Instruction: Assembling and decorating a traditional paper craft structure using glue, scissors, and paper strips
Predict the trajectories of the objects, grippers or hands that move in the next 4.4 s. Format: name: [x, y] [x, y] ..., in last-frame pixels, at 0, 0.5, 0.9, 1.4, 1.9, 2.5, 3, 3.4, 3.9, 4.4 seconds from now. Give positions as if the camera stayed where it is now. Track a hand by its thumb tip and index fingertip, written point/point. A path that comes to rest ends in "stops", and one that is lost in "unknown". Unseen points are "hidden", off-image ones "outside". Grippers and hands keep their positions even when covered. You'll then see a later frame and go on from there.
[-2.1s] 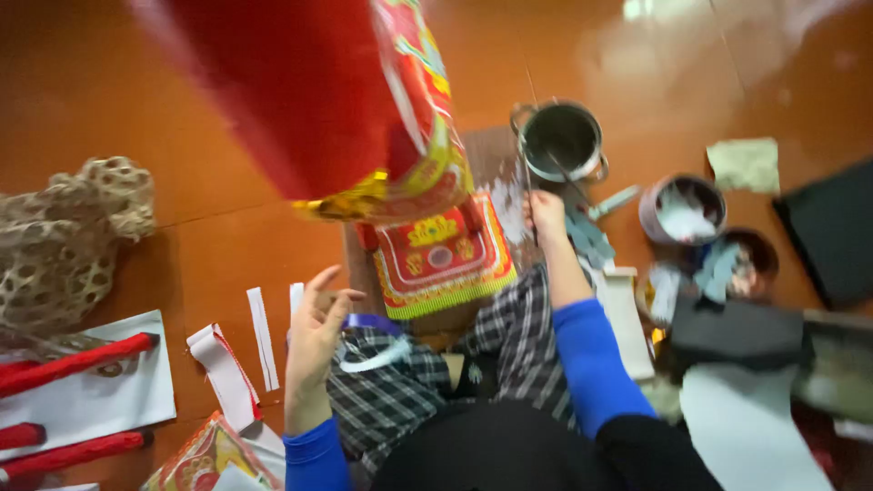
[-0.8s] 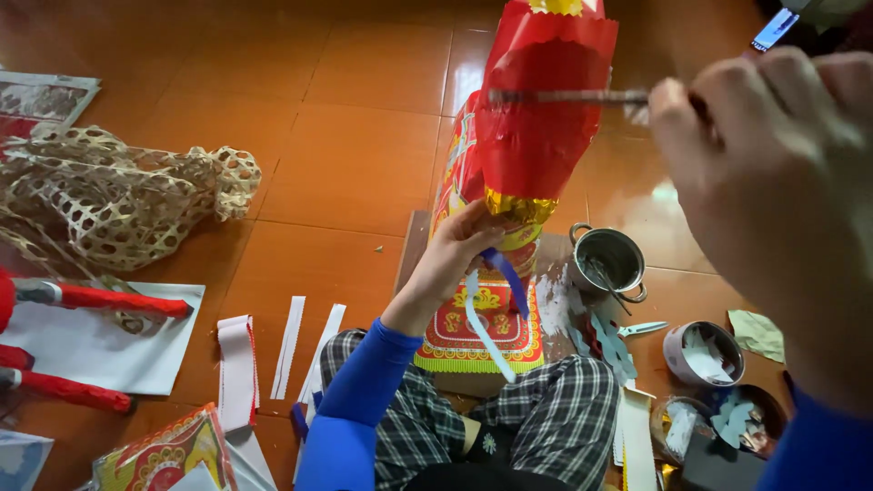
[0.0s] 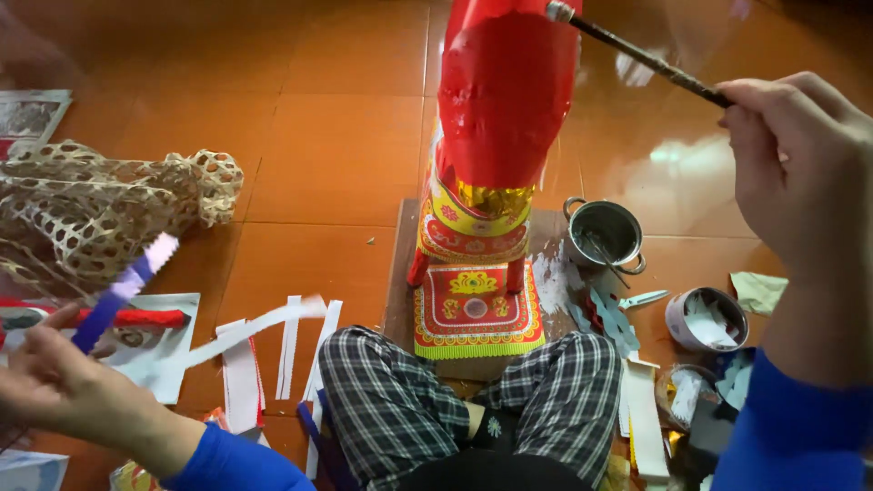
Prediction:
thin glue brush: [655, 64] [587, 203] [581, 219] [551, 231] [554, 113] [579, 123] outside [616, 41] [591, 40] [701, 60]
purple zigzag-edged paper strip: [109, 307] [336, 301] [353, 309] [383, 314] [460, 243] [452, 240] [444, 239] [460, 247] [438, 235] [447, 252]
left hand: [34, 329]/[24, 337] [305, 288]/[282, 261] [322, 297]/[310, 273] [370, 292]/[375, 266] [441, 205]/[450, 193] [441, 207]/[450, 188] [438, 203]/[450, 192] [436, 203]/[446, 192] [434, 197]/[446, 183] [432, 213]/[436, 185]
right hand: [737, 106]/[728, 88] [608, 216]/[605, 221] [586, 242]/[583, 242] [564, 239]/[560, 232] [621, 128]/[599, 113] [630, 128]/[621, 109] outside/[667, 3] [631, 47]/[620, 33] [638, 27]/[637, 36] [734, 88]/[726, 69]

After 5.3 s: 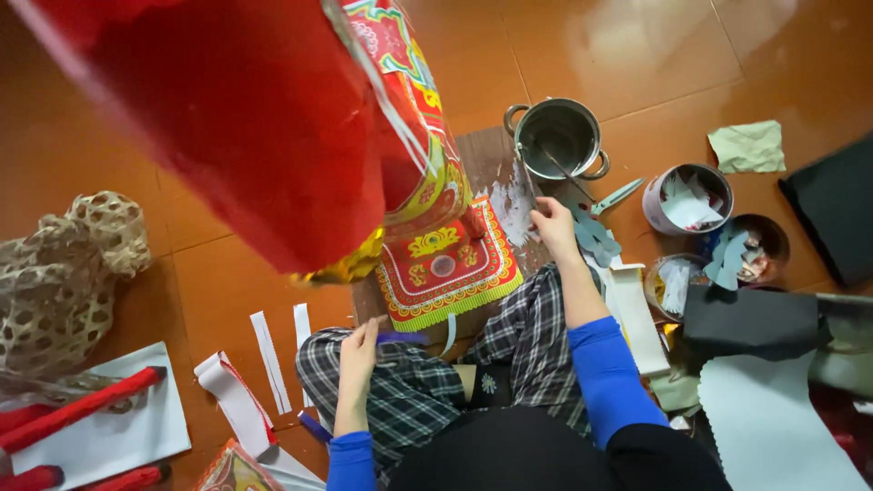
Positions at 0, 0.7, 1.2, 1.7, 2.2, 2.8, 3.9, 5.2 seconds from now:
thin glue brush: [531, 187] [502, 216] [382, 272] [418, 301] [431, 276] [428, 276] [421, 280] [455, 148]
purple zigzag-edged paper strip: [398, 337] [369, 294] [406, 261] [392, 274] [389, 278] [358, 290] hidden [391, 294]
left hand: [373, 322]/[384, 316] [351, 260]/[379, 239] [306, 214]/[387, 185] [306, 221]/[383, 200] [277, 230]/[357, 198] [260, 238]/[308, 203] outside [364, 280]/[354, 255]
right hand: [532, 213]/[533, 199] [502, 256]/[494, 246] [404, 309]/[387, 303] [428, 359]/[410, 354] [439, 323]/[426, 312] [426, 325]/[419, 311] [435, 317]/[417, 308] [477, 182]/[467, 166]

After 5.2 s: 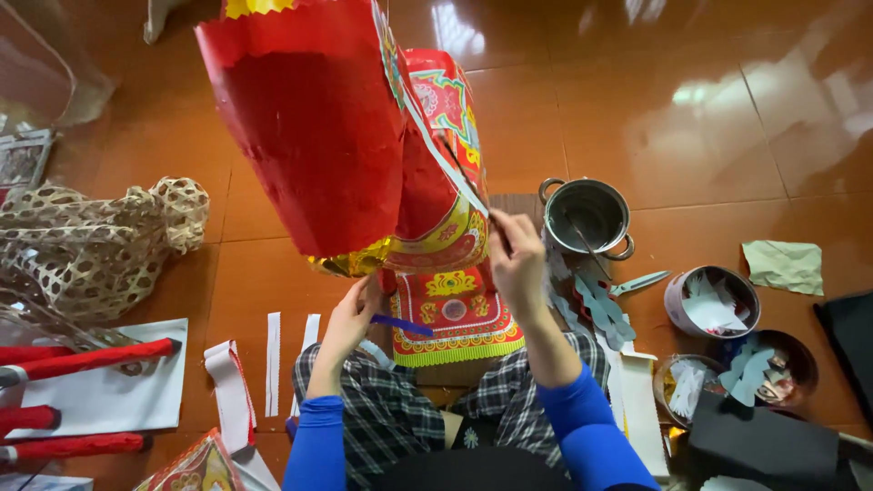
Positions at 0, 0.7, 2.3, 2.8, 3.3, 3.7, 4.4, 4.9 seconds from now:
thin glue brush: [477, 195] [588, 233] hidden hidden hidden [565, 221] [589, 233] [589, 233]
purple zigzag-edged paper strip: [398, 323] [390, 361] [385, 344] [397, 345] [405, 332] [414, 348] [410, 335] [415, 278]
left hand: [375, 304]/[371, 279] [376, 346]/[372, 342] [406, 304]/[397, 281] [402, 295]/[394, 277] [395, 310]/[395, 295] [398, 363]/[399, 336] [376, 356]/[383, 341] [193, 321]/[182, 314]
right hand: [493, 229]/[486, 213] [598, 242]/[597, 245] unknown

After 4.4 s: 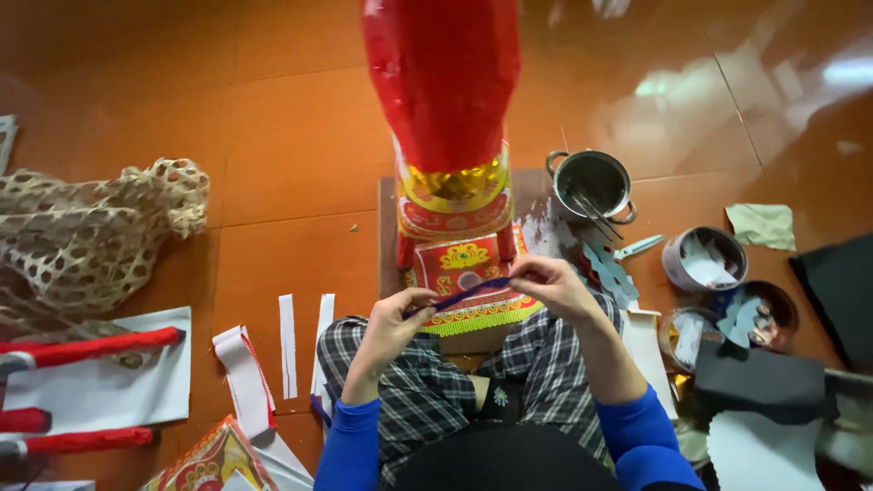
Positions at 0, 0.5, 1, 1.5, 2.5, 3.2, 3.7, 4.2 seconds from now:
purple zigzag-edged paper strip: [461, 293] [495, 222] [503, 129] [494, 121] [452, 126] [453, 110] [435, 125] hidden
left hand: [434, 313]/[441, 297] [290, 273]/[282, 266] [218, 168]/[211, 170] [273, 138]/[271, 134] [425, 89]/[419, 78] [426, 117]/[421, 90] [380, 96]/[401, 78] [260, 298]/[260, 294]
right hand: [512, 288]/[510, 277] [737, 176]/[753, 156] [770, 103]/[776, 91] [693, 99]/[695, 97] [476, 53]/[478, 59] [497, 67]/[482, 32] [494, 101]/[474, 106] [543, 261]/[546, 263]

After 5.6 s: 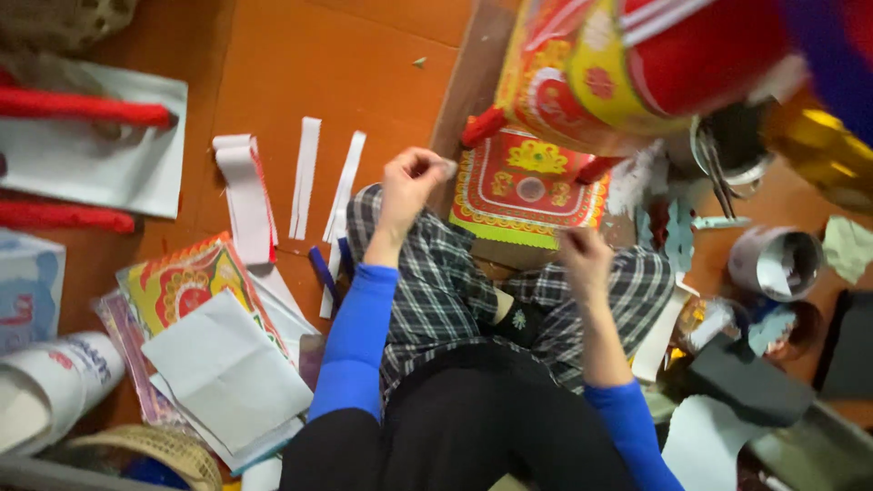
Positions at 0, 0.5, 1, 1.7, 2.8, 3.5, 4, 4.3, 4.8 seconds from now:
white paper tassel: [445, 169] [600, 195] [704, 119] [708, 109] [592, 196] [725, 192] outside outside outside
white paper tassel: hidden [503, 198] [485, 224] [494, 224] [539, 196] [547, 91] [509, 140] [521, 171] [662, 154]
left hand: [456, 171]/[448, 164] [515, 200]/[509, 192] [492, 206]/[495, 205] [510, 211]/[514, 200] [564, 188]/[566, 172] [565, 76]/[573, 34] outside outside [685, 26]/outside
right hand: [563, 236]/[567, 231] [622, 187]/[629, 185] [723, 99]/[723, 97] [716, 106]/[724, 90] [595, 193]/[590, 194] [740, 164]/[748, 149] outside outside outside

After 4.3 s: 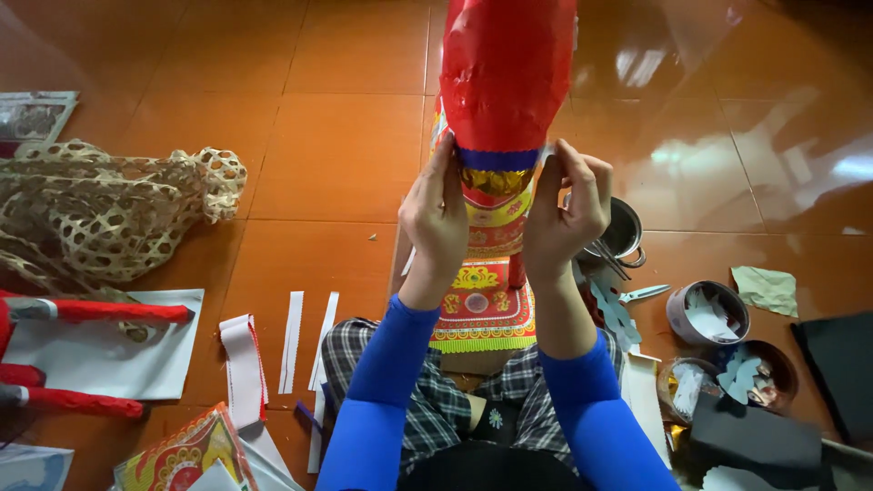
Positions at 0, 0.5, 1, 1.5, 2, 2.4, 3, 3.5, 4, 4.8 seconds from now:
white paper tassel: [542, 164] [544, 150] [531, 178] [523, 149] [515, 154] [499, 162] hidden hidden hidden hidden
white paper tassel: [409, 259] [480, 231] [461, 216] [462, 218] [461, 221] [442, 222] hidden hidden hidden hidden
left hand: [451, 162]/[450, 139] [456, 174]/[454, 139] [433, 172]/[433, 129] [434, 178]/[437, 135] [439, 175]/[431, 134] [465, 235]/[425, 187] [428, 373]/[425, 372] stops
right hand: [555, 151]/[561, 138] [552, 159]/[552, 134] [559, 167]/[555, 140] [538, 171]/[522, 145] [519, 176]/[528, 155] [500, 241]/[483, 222] [652, 419]/[653, 418] [661, 421]/[658, 416] [673, 423]/[675, 420] [659, 400]/[661, 405]

